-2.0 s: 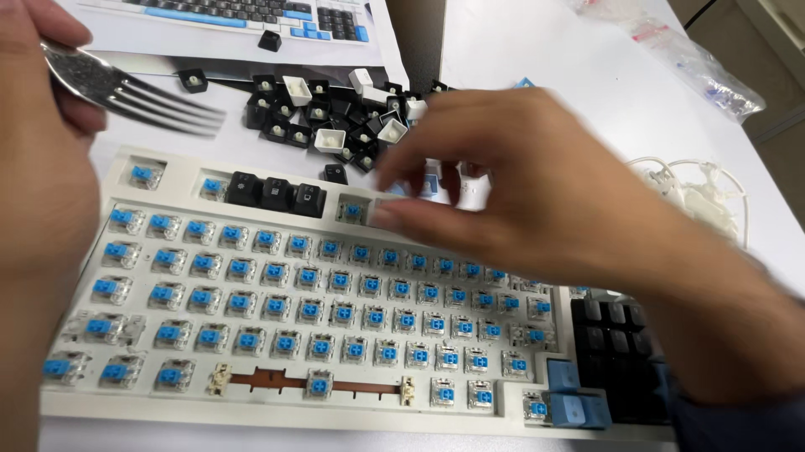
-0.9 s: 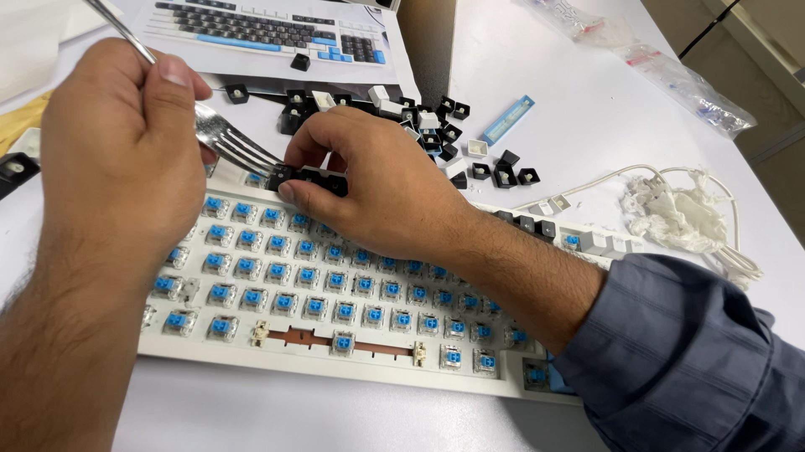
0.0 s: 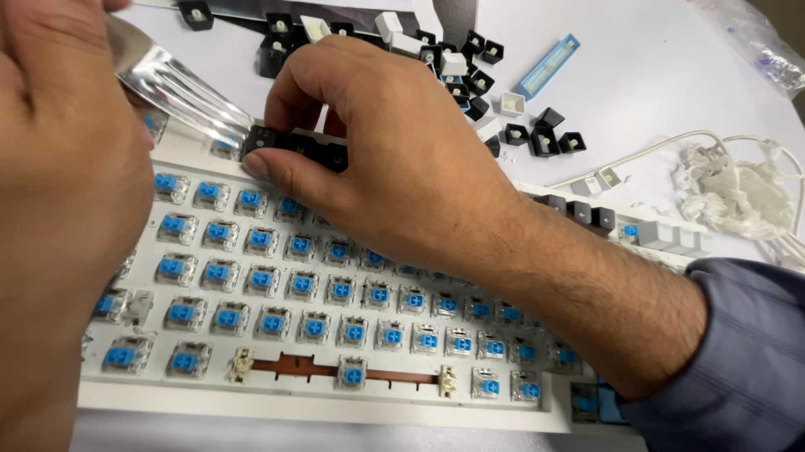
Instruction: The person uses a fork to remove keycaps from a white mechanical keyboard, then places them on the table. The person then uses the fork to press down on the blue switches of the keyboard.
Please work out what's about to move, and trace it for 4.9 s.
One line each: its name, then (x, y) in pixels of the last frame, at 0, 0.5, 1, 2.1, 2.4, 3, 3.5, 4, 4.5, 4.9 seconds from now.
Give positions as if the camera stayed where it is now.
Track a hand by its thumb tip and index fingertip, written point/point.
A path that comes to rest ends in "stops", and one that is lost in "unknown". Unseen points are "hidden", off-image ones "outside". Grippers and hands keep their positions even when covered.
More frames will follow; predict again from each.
metal fork: (151, 69) (200, 74) (225, 95) (253, 107) (259, 9) (219, 86) (213, 90) (206, 84) (201, 88) (197, 83)
left hand: (64, 12)/(139, 98) (137, 17)/(176, 87) (210, 7)/(222, 45) (246, 32)/(244, 79) (246, 57)/(258, 68) outside/(240, 31) outside/(228, 41) outside/(215, 23) outside/(209, 39) outside/(203, 33)
right hand: (256, 168)/(291, 140) (262, 162)/(295, 128) (258, 166)/(278, 130) (263, 158)/(291, 134) (264, 160)/(283, 135) (261, 158)/(280, 129) (267, 155)/(281, 130) (264, 160)/(271, 131) (272, 166)/(276, 138) (270, 170)/(275, 137)

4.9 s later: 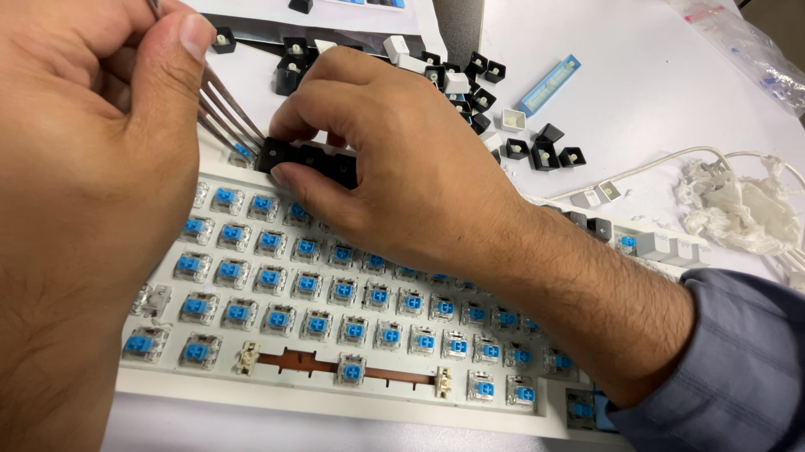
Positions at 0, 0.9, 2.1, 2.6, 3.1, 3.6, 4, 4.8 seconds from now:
metal fork: (215, 93) (199, 108) (193, 90) (249, 108) (274, 134) (228, 114) stops
black keycap: (274, 153) (271, 153) (315, 133) hidden hidden hidden hidden hidden
left hand: (198, 17)/(222, 47) (175, 25)/(200, 60) (159, 7)/(186, 43) (232, 33)/(233, 63) (244, 50)/(239, 73) (202, 44)/(223, 66) stops
right hand: (280, 175)/(285, 144) (270, 173)/(291, 149) (346, 100)/(355, 63) (302, 183)/(306, 146) (303, 174)/(315, 148) (299, 168)/(310, 145) (301, 165)/(313, 148) (295, 172)/(313, 144)

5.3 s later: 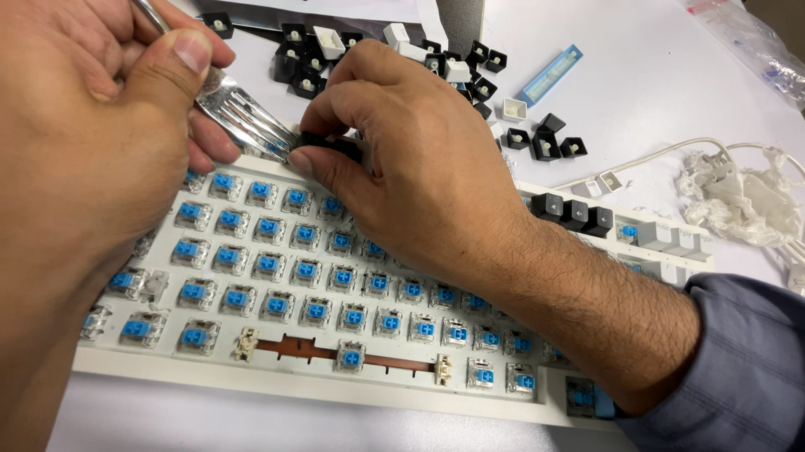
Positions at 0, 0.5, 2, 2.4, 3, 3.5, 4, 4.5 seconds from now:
metal fork: (226, 102) (226, 99) (283, 124) (286, 126) (275, 126) stops
black keycap: (312, 141) (300, 128) (286, 104) stops
left hand: (198, 24)/(223, 53) (191, 23)/(212, 46) (263, 57)/(259, 69) (267, 63)/(260, 75) (260, 69)/(216, 159) (254, 75)/(224, 164) (255, 74)/(218, 169) (259, 66)/(220, 171)
right hand: (295, 159)/(317, 136) (289, 149)/(313, 124) (332, 170)/(346, 142) (332, 166)/(345, 140) stops

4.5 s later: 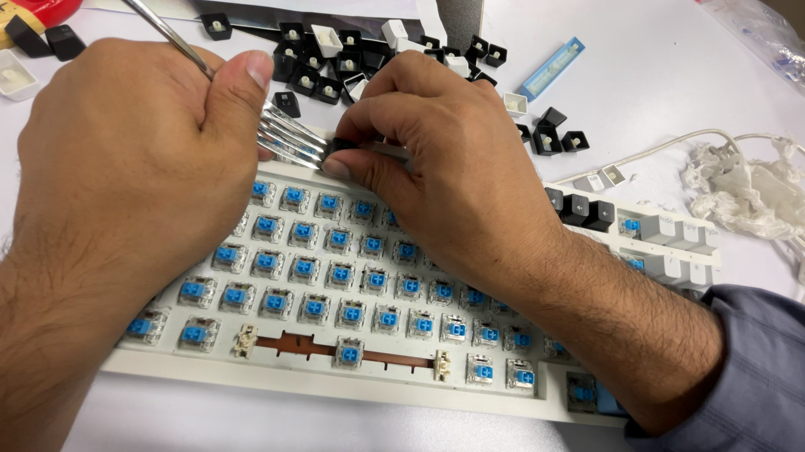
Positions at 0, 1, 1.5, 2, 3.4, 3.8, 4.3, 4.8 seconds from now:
metal fork: (270, 127) (269, 125) (267, 124) (289, 121) (275, 114) (282, 121) (311, 137) (311, 136)
left hand: (255, 65)/(218, 173) (248, 58)/(223, 165) (245, 52)/(217, 153) (270, 53)/(223, 132) (260, 41)/(256, 137) (266, 43)/(235, 124) (288, 116)/(224, 144) (301, 116)/(234, 146)

